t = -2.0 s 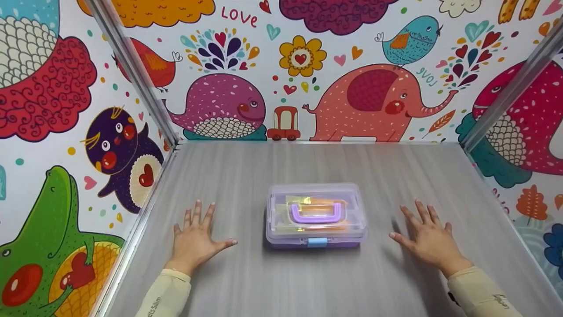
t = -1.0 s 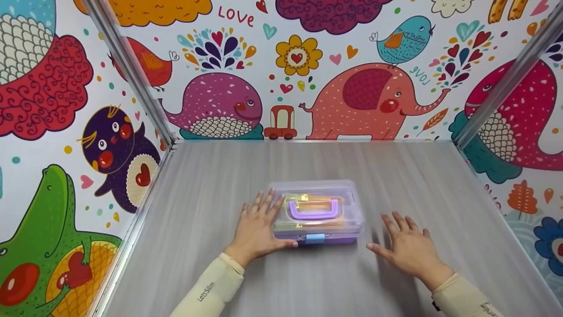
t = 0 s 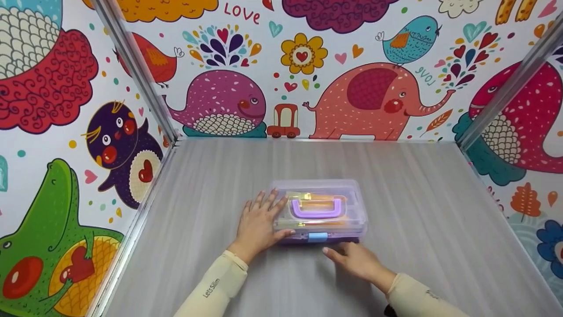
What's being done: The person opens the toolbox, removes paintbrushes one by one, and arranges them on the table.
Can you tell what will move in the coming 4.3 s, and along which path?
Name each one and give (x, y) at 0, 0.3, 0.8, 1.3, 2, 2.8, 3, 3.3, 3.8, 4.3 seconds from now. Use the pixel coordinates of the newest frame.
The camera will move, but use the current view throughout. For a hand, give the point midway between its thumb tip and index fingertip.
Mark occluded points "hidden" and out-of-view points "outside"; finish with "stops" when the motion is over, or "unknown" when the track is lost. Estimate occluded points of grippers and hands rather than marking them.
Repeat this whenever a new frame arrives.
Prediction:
right hand: (328, 258) (319, 252) (317, 245) (317, 244) (317, 244) (317, 243) (317, 242) (317, 244) (316, 248) (316, 250)

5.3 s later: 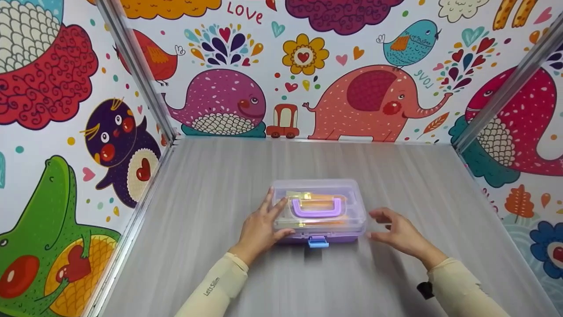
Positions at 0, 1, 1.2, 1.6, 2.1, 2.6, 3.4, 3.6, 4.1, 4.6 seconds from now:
left hand: (290, 218) (290, 217) (290, 216) (290, 212) (289, 206) (289, 205) (281, 207) (274, 217) (274, 226) (273, 226)
right hand: (368, 231) (350, 219) (350, 218) (350, 218) (352, 219) (352, 219) (352, 219) (352, 219) (353, 217) (354, 211)

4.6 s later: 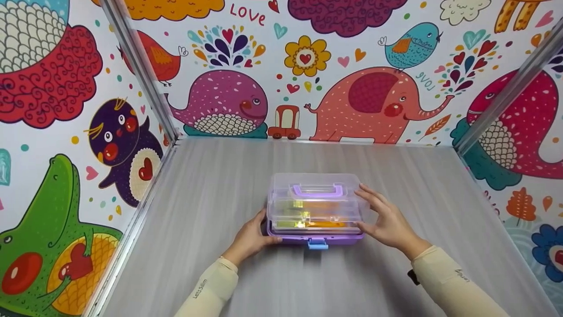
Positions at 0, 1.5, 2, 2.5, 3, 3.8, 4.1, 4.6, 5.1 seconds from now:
right hand: (354, 212) (357, 185) (359, 175) (357, 166) (361, 163) (362, 166) (361, 166) (357, 168) (356, 166)

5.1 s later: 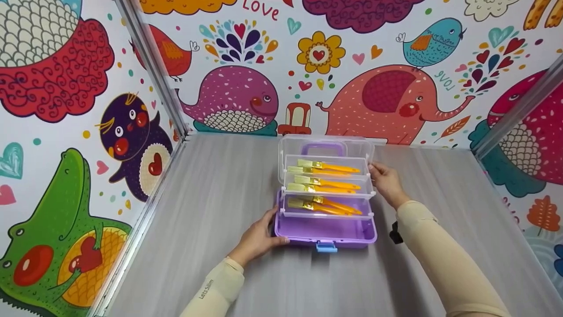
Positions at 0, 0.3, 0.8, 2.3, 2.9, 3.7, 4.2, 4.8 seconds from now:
right hand: (368, 168) (368, 169) (366, 168) (360, 175) (359, 179) (360, 181) (371, 172) (349, 182)

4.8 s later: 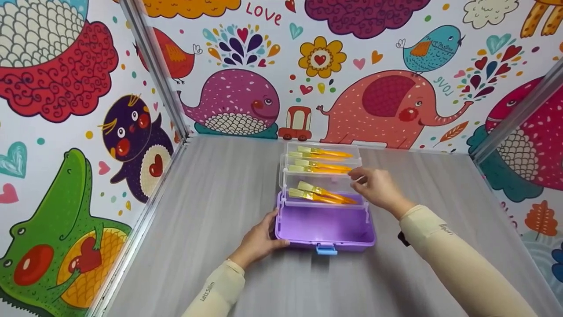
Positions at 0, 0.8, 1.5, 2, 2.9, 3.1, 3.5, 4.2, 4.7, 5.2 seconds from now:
orange-handled paintbrush: (327, 194) (326, 193) (327, 192) (328, 192) (328, 192) (328, 190) (334, 185) (380, 181) (400, 199) (398, 212)
right hand: (349, 185) (330, 197) (330, 197) (329, 197) (327, 198) (328, 197) (338, 191) (383, 191) (401, 207) (399, 219)

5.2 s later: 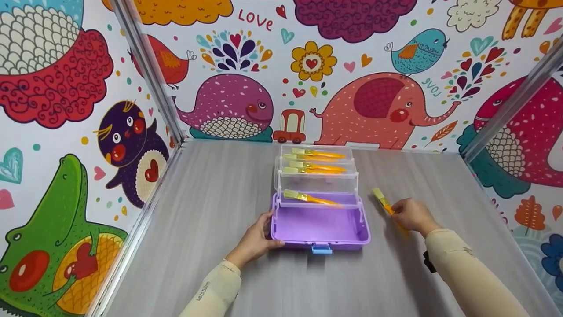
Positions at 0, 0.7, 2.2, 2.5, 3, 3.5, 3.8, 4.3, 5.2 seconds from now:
orange-handled paintbrush: (390, 210) (383, 218) (385, 226) (385, 226) (385, 226) (385, 226) hidden hidden hidden
right hand: (392, 218) (386, 227) (344, 195) (336, 196) (329, 196) (325, 200) (323, 202) (319, 203) (322, 199)

